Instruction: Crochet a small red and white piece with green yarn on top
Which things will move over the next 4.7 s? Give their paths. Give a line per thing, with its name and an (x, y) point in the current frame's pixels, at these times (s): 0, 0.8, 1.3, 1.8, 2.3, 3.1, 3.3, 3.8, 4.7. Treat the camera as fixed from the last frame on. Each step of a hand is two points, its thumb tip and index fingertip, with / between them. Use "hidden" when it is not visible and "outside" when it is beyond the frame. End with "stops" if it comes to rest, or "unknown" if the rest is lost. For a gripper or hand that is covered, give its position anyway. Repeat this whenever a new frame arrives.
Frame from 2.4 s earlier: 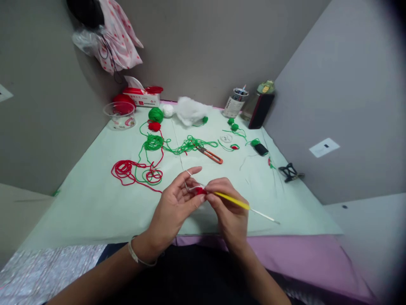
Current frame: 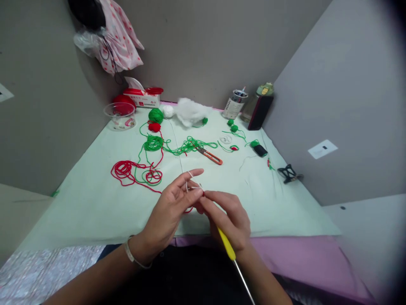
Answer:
yellow-handled crochet hook: (226, 244) (230, 244) (226, 242) (249, 195) (244, 208) (240, 186) (244, 186) (226, 237) (252, 192)
left hand: (206, 186)/(205, 170) (201, 188)/(200, 171) (207, 194)/(204, 171) (207, 192)/(206, 172) (206, 189)/(208, 176) (208, 189)/(209, 178) (206, 187)/(207, 178) (209, 193)/(206, 173) (205, 188)/(206, 177)
right hand: (206, 207)/(199, 197) (206, 208)/(201, 199) (208, 207)/(203, 198) (226, 192)/(217, 194) (215, 194)/(208, 189) (225, 183)/(217, 186) (229, 184)/(219, 189) (206, 205)/(197, 197) (225, 187)/(215, 187)

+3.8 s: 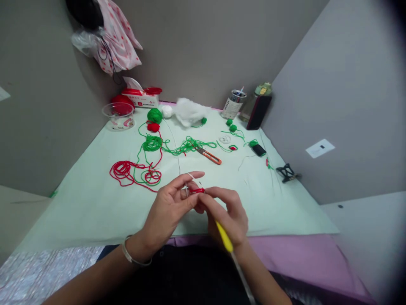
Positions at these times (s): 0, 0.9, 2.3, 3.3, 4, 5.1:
yellow-handled crochet hook: (225, 236) (251, 192) (243, 201) (226, 146) (219, 157) (184, 168)
small red and white crochet piece: (197, 192) (197, 189) (202, 196) (201, 150) (193, 152) (192, 150)
left hand: (208, 192)/(205, 173) (204, 188)/(205, 177) (210, 195)/(209, 175) (209, 143)/(207, 141) (200, 149)/(197, 137) (196, 148)/(193, 142)
right hand: (205, 205)/(196, 197) (224, 187)/(214, 187) (215, 192)/(206, 191) (207, 146)/(200, 143) (202, 149)/(199, 148) (201, 154)/(194, 144)

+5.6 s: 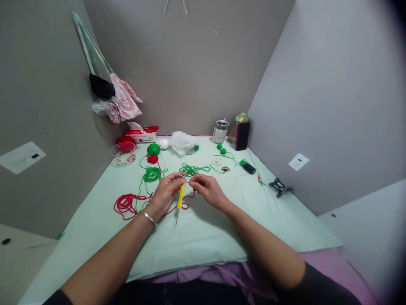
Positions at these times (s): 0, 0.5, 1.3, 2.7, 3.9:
yellow-handled crochet hook: (181, 197) (179, 192) (178, 191) (179, 192) (209, 208)
small red and white crochet piece: (185, 181) (181, 176) (179, 175) (179, 177) (192, 213)
orange thread snips: hidden (200, 177) (192, 183) (205, 176) (208, 182)
left hand: (188, 178)/(186, 175) (178, 171)/(180, 171) (174, 169)/(177, 167) (181, 174)/(179, 173) (194, 210)/(196, 195)
right hand: (189, 181)/(189, 186) (205, 181)/(204, 183) (189, 180)/(189, 189) (198, 177)/(198, 166) (194, 208)/(196, 205)

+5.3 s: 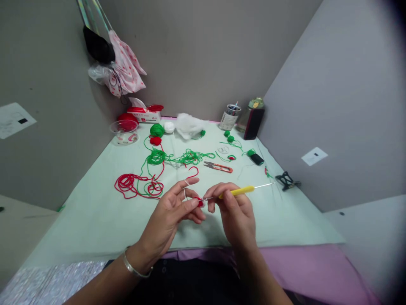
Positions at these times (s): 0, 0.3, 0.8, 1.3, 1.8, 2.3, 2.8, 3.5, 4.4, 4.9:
yellow-handled crochet hook: (238, 191) (245, 223) (243, 201) (246, 202) (234, 206) (235, 197) (230, 189) (216, 240) (240, 195) (238, 191)
small red and white crochet piece: (200, 203) (198, 201) (199, 202) (194, 197) (201, 205) (200, 202) stops
left hand: (203, 196)/(198, 179) (201, 196)/(196, 178) (201, 195)/(201, 180) (201, 193)/(203, 184) (206, 198)/(205, 179) (210, 204)/(206, 182) (205, 197)/(205, 185) (204, 198)/(202, 180) (201, 195)/(202, 182) (205, 199)/(205, 186)
right hand: (225, 190)/(214, 197) (215, 208)/(203, 206) (219, 196)/(209, 198) (219, 195)/(209, 195) (212, 198)/(203, 197) (218, 193)/(209, 196) (223, 187)/(216, 192) (203, 211)/(194, 202) (220, 192)/(211, 195) (224, 190)/(213, 195)

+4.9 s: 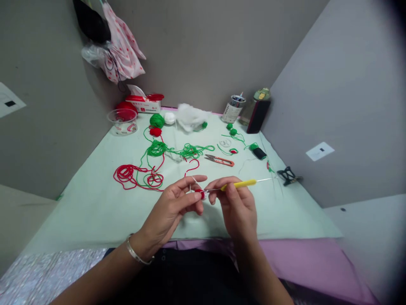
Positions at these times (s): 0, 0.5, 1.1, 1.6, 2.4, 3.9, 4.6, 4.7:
yellow-handled crochet hook: (242, 184) (218, 231) (218, 224) (241, 191) (219, 231) (265, 188) (260, 196) (258, 201)
small red and white crochet piece: (201, 194) (198, 194) (195, 191) (201, 190) (197, 194) (243, 219) (219, 200) (217, 196)
loose tangle of green yarn: (191, 151) (191, 151) (191, 151) (191, 151) (191, 151) (145, 144) (140, 146) (140, 146)
left hand: (207, 191)/(207, 178) (206, 192)/(202, 173) (205, 188)/(204, 175) (204, 187)/(204, 173) (206, 191)/(204, 171) (144, 134)/(153, 127) (212, 187)/(224, 188) (219, 192)/(223, 177)
right hand: (227, 183)/(215, 187) (206, 202)/(196, 194) (207, 197)/(198, 191) (217, 185)/(209, 186) (207, 204)/(197, 196) (251, 194)/(244, 204) (234, 189)/(223, 190) (229, 189)/(220, 188)

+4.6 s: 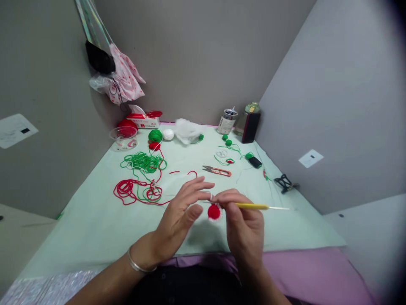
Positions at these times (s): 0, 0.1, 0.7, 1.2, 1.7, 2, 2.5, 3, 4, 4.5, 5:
yellow-handled crochet hook: (251, 206) (249, 211) (219, 234) (238, 204) (241, 197) (251, 209) (241, 218) (219, 233) (233, 239) (237, 211) (238, 204)
small red and white crochet piece: (214, 212) (212, 208) (199, 203) (205, 206) (203, 208) (202, 208) (199, 202) (198, 203) (200, 206) (202, 205) (204, 205)
left hand: (206, 200)/(219, 200) (213, 204)/(217, 189) (207, 198)/(205, 182) (210, 203)/(206, 182) (207, 202)/(207, 187) (205, 203)/(204, 186) (202, 198)/(205, 188) (206, 199)/(207, 186) (210, 205)/(202, 179) (206, 201)/(206, 184) (207, 200)/(207, 188)
right hand: (227, 200)/(217, 202) (223, 201)/(215, 200) (205, 208)/(200, 199) (219, 198)/(211, 199) (228, 194)/(216, 199) (227, 205)/(214, 203) (216, 204)/(206, 201) (208, 208)/(201, 201) (211, 215)/(201, 207) (213, 202)/(204, 199) (220, 198)/(212, 199)

